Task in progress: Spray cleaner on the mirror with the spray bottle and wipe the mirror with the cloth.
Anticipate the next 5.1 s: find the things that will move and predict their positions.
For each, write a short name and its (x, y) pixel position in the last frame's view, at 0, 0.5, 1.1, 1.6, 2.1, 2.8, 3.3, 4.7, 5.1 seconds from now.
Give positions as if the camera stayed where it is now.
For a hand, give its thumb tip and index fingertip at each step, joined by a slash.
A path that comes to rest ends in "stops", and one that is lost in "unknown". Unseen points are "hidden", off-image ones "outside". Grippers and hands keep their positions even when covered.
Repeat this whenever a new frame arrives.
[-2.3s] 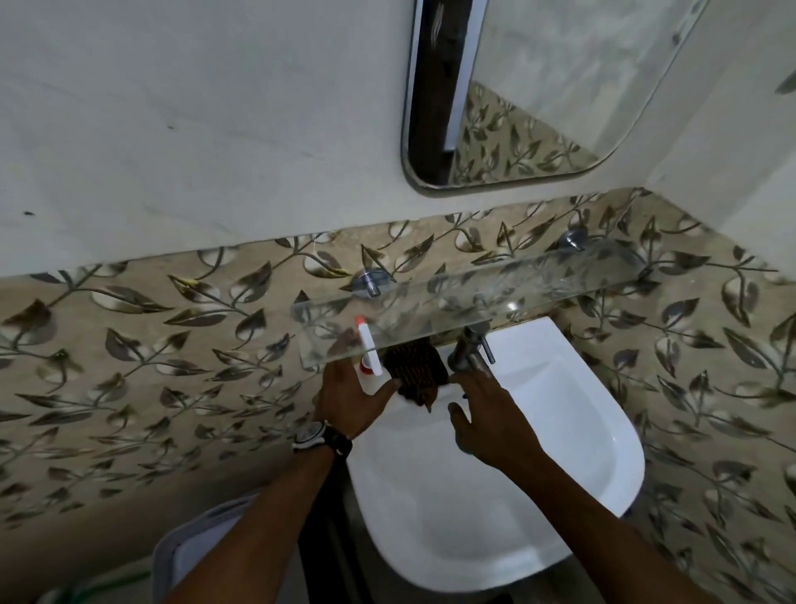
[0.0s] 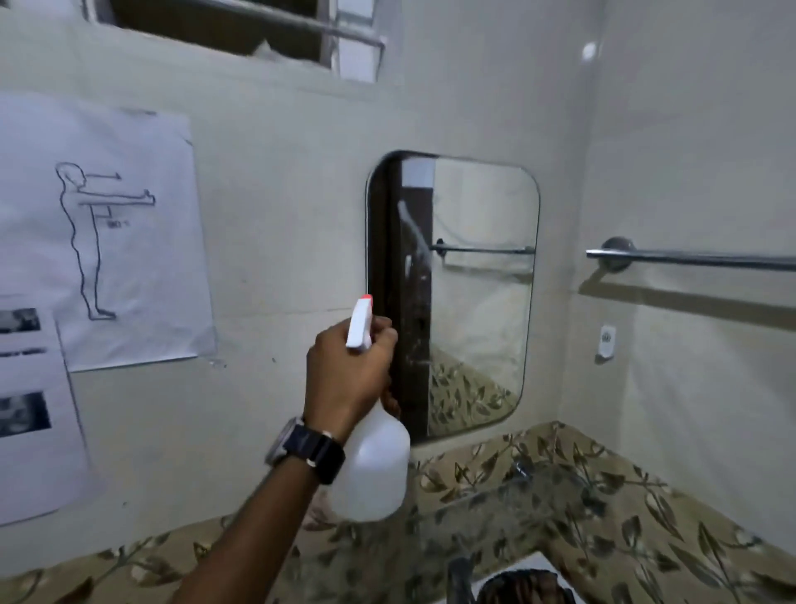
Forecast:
white spray bottle with red nozzle: hidden hidden (377, 373) (381, 392) (381, 407) (432, 501) (414, 514) (336, 346) (359, 339)
dark brown checked cloth: hidden hidden (536, 457) (537, 386) (554, 370) (591, 426) (569, 429) (419, 173) (536, 200)

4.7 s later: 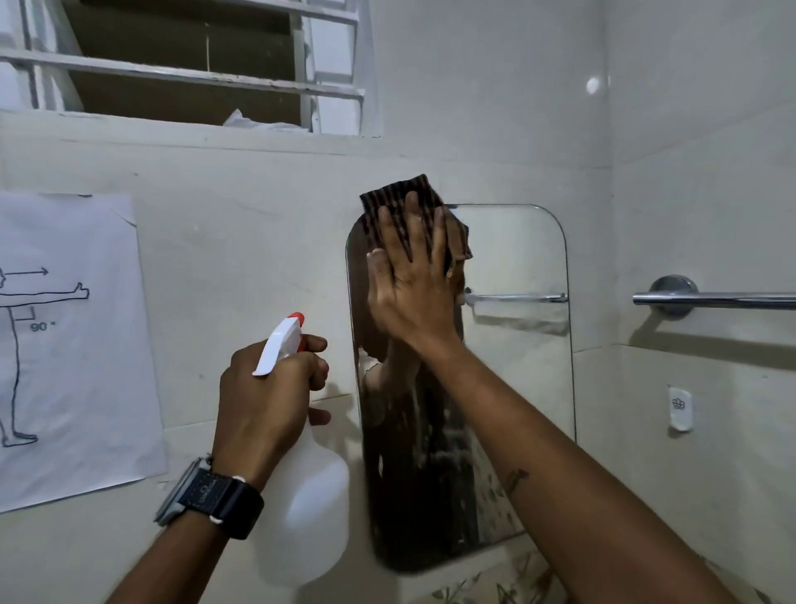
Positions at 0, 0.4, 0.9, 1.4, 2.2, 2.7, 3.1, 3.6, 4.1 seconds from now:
white spray bottle with red nozzle: (298, 471) (328, 459) (312, 478) (294, 512) (306, 525) (294, 554) (294, 577) (295, 600) outside
dark brown checked cloth: (410, 222) (559, 237) (392, 242) (384, 341) (559, 328) (393, 392) (408, 479) (568, 429) (464, 488)
left hand: (315, 370)/(324, 323) (346, 364)/(367, 323) (323, 390)/(334, 340) (310, 410)/(319, 350) (317, 436)/(326, 381) (301, 453)/(316, 398) (304, 472)/(323, 422) (304, 497)/(325, 437) (308, 527)/(328, 476)
right hand: (381, 254)/(392, 209) (530, 245)/(549, 215) (357, 279)/(367, 233) (354, 376)/(364, 330) (528, 339)/(550, 307) (360, 428)/(371, 383) (378, 521)/(384, 475) (541, 446)/(560, 416) (434, 531)/(450, 486)

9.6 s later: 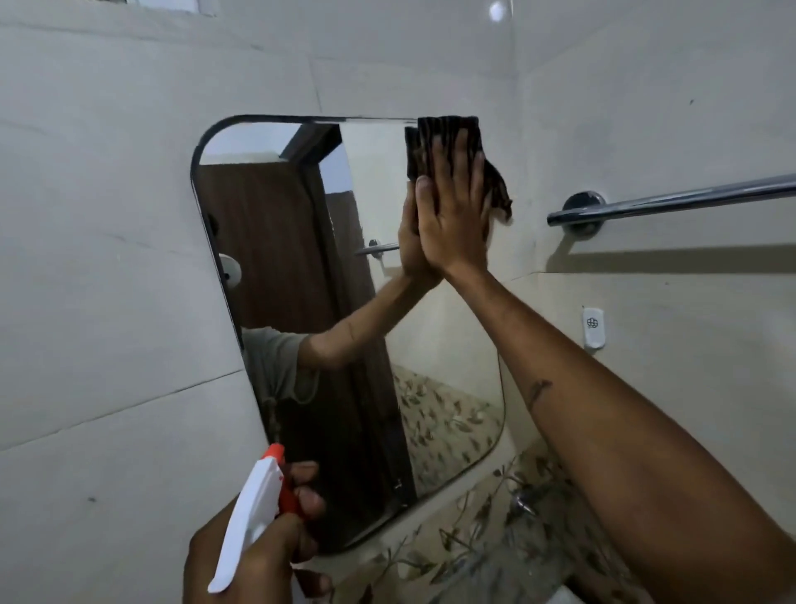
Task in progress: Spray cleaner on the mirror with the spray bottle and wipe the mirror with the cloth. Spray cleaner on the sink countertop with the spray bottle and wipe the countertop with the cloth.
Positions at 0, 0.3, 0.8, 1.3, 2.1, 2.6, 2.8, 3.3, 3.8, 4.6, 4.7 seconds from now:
dark brown checked cloth: hidden hidden (477, 445) outside outside outside outside outside outside (527, 510) (525, 512)

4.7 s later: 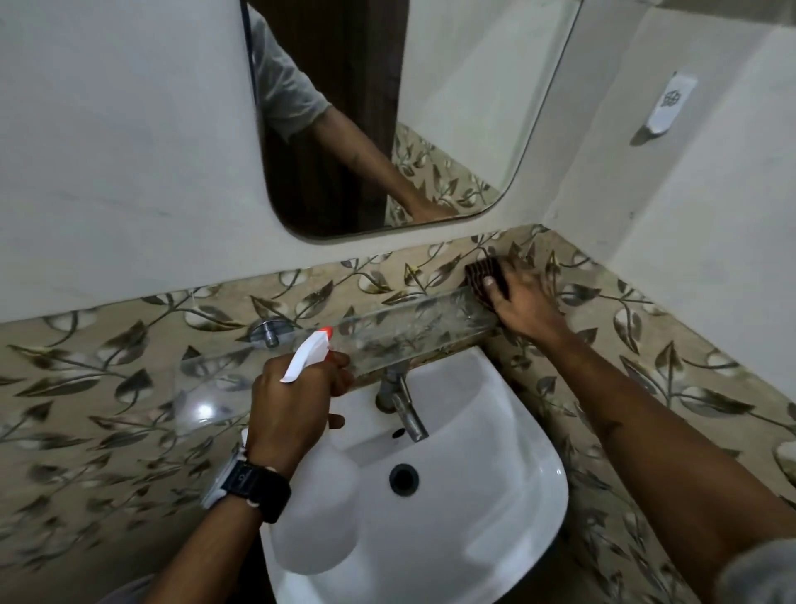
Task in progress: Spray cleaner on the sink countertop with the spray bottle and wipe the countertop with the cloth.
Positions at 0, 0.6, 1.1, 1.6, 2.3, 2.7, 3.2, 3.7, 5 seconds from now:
white spray bottle with red nozzle: (317, 468) (295, 485) (230, 543) (130, 603) outside outside outside (116, 600) (348, 489)
dark brown checked cloth: (486, 278) (450, 298) (349, 329) (217, 364) (186, 396) (229, 435) (219, 389) (196, 365) (467, 302)
left hand: (329, 381)/(354, 370) (309, 393)/(328, 371) (251, 434)/(276, 409) (153, 477)/(176, 474) (100, 511)/(126, 488) (86, 495)/(116, 477) (74, 511)/(128, 475) (142, 466)/(167, 452) (358, 399)/(380, 377)
right hand: (489, 279)/(501, 257) (446, 306)/(455, 293) (347, 344)/(356, 327) (218, 382)/(232, 354) (166, 426)/(174, 376) (260, 422)/(213, 411) (220, 353)/(218, 324) (198, 420)/(183, 374) (485, 327)/(469, 297)

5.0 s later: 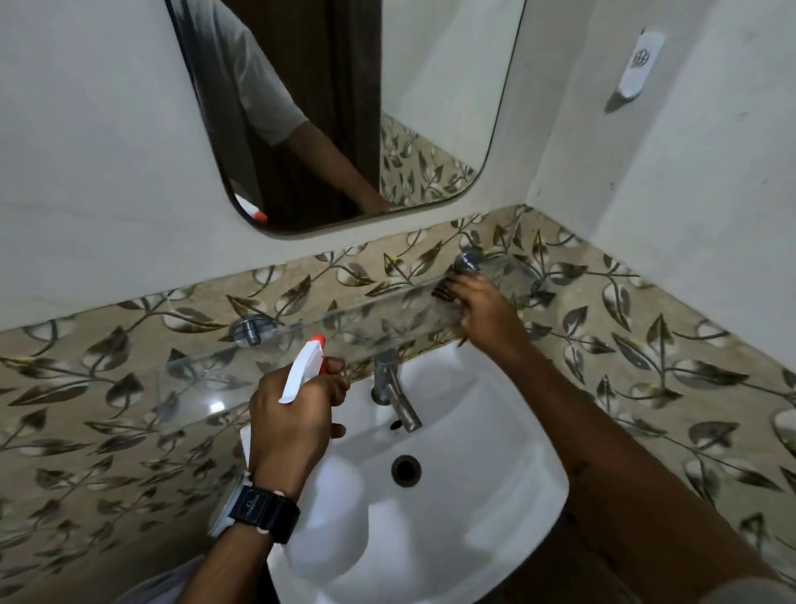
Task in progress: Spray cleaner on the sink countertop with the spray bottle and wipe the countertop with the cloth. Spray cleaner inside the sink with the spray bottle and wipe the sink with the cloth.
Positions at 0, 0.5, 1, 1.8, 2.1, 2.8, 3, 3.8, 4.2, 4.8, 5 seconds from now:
white spray bottle with red nozzle: (318, 479) (357, 457) (355, 476) outside outside outside outside (384, 527) (311, 564) (213, 579) (210, 581)
dark brown checked cloth: (450, 289) (405, 309) (495, 264) (167, 425) (128, 538) (367, 538) (369, 537) (465, 517) (390, 486) (338, 397) (339, 400)
left hand: (328, 391)/(348, 367) (363, 379)/(385, 350) (368, 388)/(385, 371) (82, 523)/(101, 525) (25, 573)/(51, 583) (246, 487)/(258, 498) (253, 491)/(271, 508) (406, 446)/(406, 467) (322, 479)/(336, 465) (213, 510)/(223, 516) (211, 520)/(221, 539)
right hand: (470, 313)/(453, 283) (422, 325)/(402, 298) (501, 281)/(499, 276) (160, 465)/(170, 415) (128, 527)/(131, 488) (382, 506)/(379, 481) (387, 503)/(384, 478) (484, 488)/(486, 466) (397, 462)/(392, 439) (327, 415)/(340, 386) (333, 415)/(345, 390)

